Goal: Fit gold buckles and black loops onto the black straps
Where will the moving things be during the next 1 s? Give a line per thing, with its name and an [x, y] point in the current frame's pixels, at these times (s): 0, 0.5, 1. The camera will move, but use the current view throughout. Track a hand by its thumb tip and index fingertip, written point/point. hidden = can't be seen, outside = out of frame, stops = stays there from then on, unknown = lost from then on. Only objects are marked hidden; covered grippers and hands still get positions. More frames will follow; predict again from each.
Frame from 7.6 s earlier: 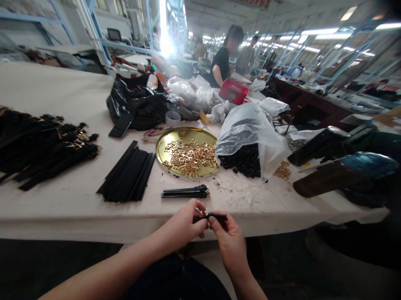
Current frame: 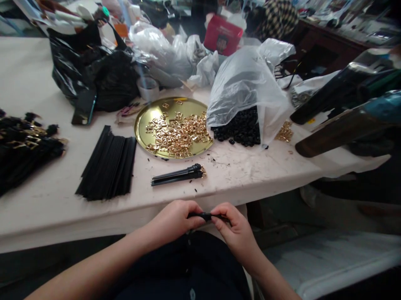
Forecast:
black strap: [202, 216] [203, 219] [198, 234]
left hand: [203, 222]/[202, 222] [202, 226]/[202, 228] [201, 240]/[204, 242]
right hand: [215, 219]/[212, 217] [214, 225]/[212, 218] [198, 247]/[197, 226]

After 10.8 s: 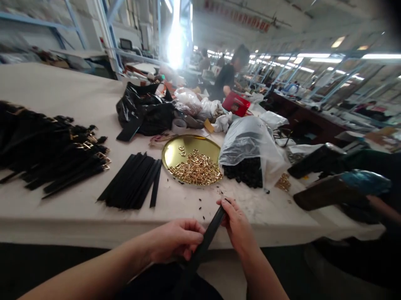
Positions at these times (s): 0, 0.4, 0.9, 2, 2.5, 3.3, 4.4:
black strap: [204, 242] [210, 224] [192, 206] [205, 228] [203, 243] [204, 241] [207, 231]
small black loop: hidden hidden [236, 176] [224, 210] [221, 216] [214, 228] [228, 221]
left hand: [206, 242]/[205, 239] [218, 221]/[218, 223] [203, 195]/[201, 202] [212, 223]/[212, 229] [213, 232]/[220, 232] [212, 235]/[214, 247] [210, 233]/[215, 232]
right hand: [222, 199]/[218, 203] [221, 199]/[213, 204] [237, 178]/[238, 178] [227, 213]/[228, 213] [223, 219]/[220, 212] [217, 229]/[214, 221] [230, 223]/[227, 216]

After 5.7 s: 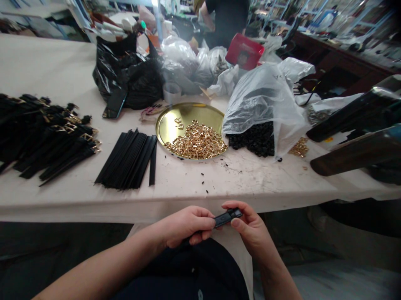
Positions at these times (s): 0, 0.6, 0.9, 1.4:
black strap: [216, 222] [210, 211] stops
small black loop: [237, 213] [236, 203] [234, 203] [228, 203]
left hand: [218, 225]/[214, 231] [212, 213]/[211, 220] stops
right hand: [230, 221]/[228, 207] [238, 200]/[231, 199] [235, 204]/[229, 202] [230, 204]/[225, 202]

